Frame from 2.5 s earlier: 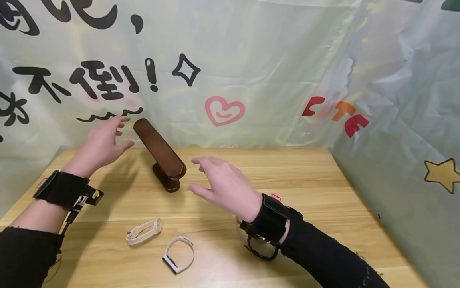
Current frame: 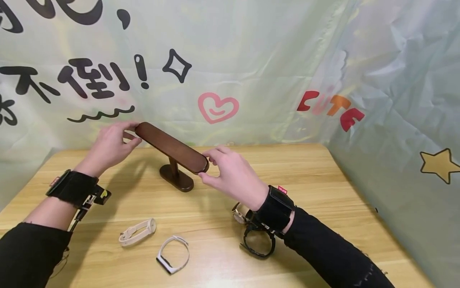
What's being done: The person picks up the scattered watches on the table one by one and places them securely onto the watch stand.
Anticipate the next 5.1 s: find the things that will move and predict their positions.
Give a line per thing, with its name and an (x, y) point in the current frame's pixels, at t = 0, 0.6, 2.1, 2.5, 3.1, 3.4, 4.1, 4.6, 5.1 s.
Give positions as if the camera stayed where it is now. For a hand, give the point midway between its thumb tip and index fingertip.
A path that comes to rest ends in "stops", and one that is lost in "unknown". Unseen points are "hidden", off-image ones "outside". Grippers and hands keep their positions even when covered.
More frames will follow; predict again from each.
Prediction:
dark wooden T-shaped watch stand: (172, 152) (186, 152) (209, 154) stops
left hand: (143, 131) (149, 136) (164, 152) (166, 151) (166, 152) stops
right hand: (205, 167) (225, 161) (255, 149) (257, 149) (257, 149) (257, 149) (256, 149) (259, 152) (267, 176)

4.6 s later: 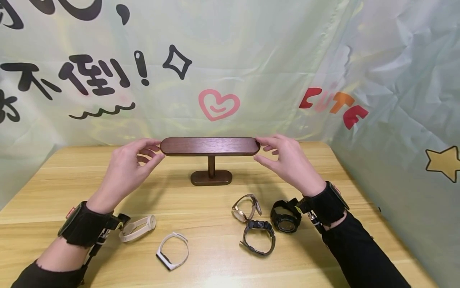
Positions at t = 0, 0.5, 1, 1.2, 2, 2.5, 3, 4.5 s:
black digital sports watch: (258, 237) (258, 237) (258, 237) (258, 237) (259, 238) (259, 236) (260, 230) (235, 208)
left hand: (166, 150) (166, 153) (182, 170) (190, 180) (208, 204) (211, 208) (211, 209) (218, 207)
right hand: (260, 149) (268, 174) (267, 205) (263, 215) (265, 230) (266, 232) (266, 224) (250, 208)

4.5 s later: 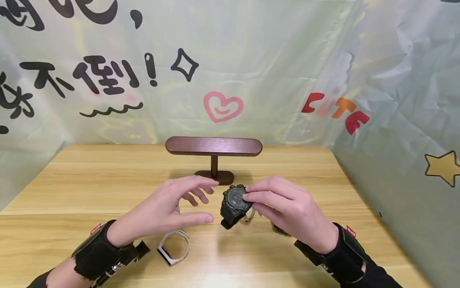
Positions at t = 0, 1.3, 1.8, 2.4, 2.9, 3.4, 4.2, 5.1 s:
black digital sports watch: (236, 204) (224, 217) (223, 217) (223, 216) (220, 218) (220, 226) (219, 228) (221, 207)
left hand: (220, 203) (228, 216) (228, 217) (227, 217) (223, 216) (220, 221) (216, 220) (213, 198)
right hand: (251, 203) (238, 216) (237, 213) (238, 205) (236, 210) (235, 217) (233, 224) (240, 210)

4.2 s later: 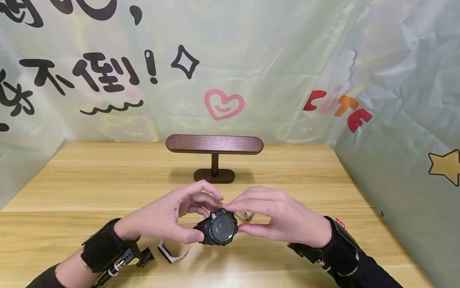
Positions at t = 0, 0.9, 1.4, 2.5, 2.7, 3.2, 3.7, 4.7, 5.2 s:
black digital sports watch: (219, 227) (222, 206) (222, 182) (209, 168) (208, 168) (204, 171) (202, 173) (197, 175) (182, 162)
left hand: (216, 218) (213, 196) (210, 182) (207, 173) (207, 173) (208, 174) (207, 176) (204, 178) (189, 164)
right hand: (233, 223) (240, 209) (240, 191) (222, 181) (222, 181) (221, 184) (219, 188) (225, 185) (253, 156)

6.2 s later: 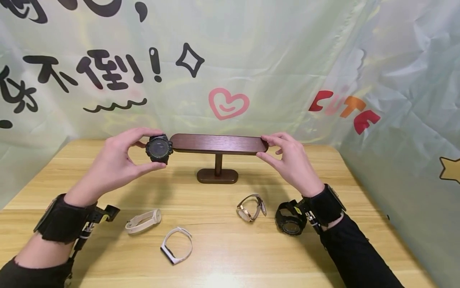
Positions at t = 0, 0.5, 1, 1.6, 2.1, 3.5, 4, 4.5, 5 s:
black digital sports watch: (160, 149) (154, 146) (157, 145) (164, 141) (172, 142) (187, 144) (193, 144) (198, 144) (205, 143)
left hand: (166, 152) (162, 149) (164, 147) (171, 144) (179, 144) (194, 147) (199, 147) (205, 148) (211, 148)

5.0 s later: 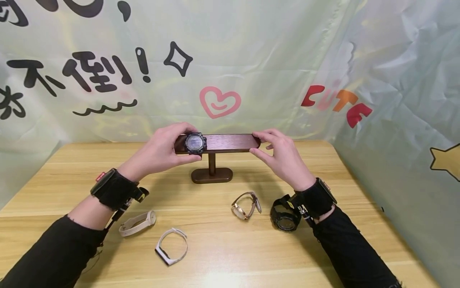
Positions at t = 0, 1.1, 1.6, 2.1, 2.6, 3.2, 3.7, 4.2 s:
left hand: (202, 148) (210, 148) (210, 149) (210, 147) (206, 148) (199, 155) (189, 168) (188, 185)
right hand: (256, 143) (256, 143) (256, 143) (255, 143) (255, 144) (251, 146) (244, 154) (235, 170)

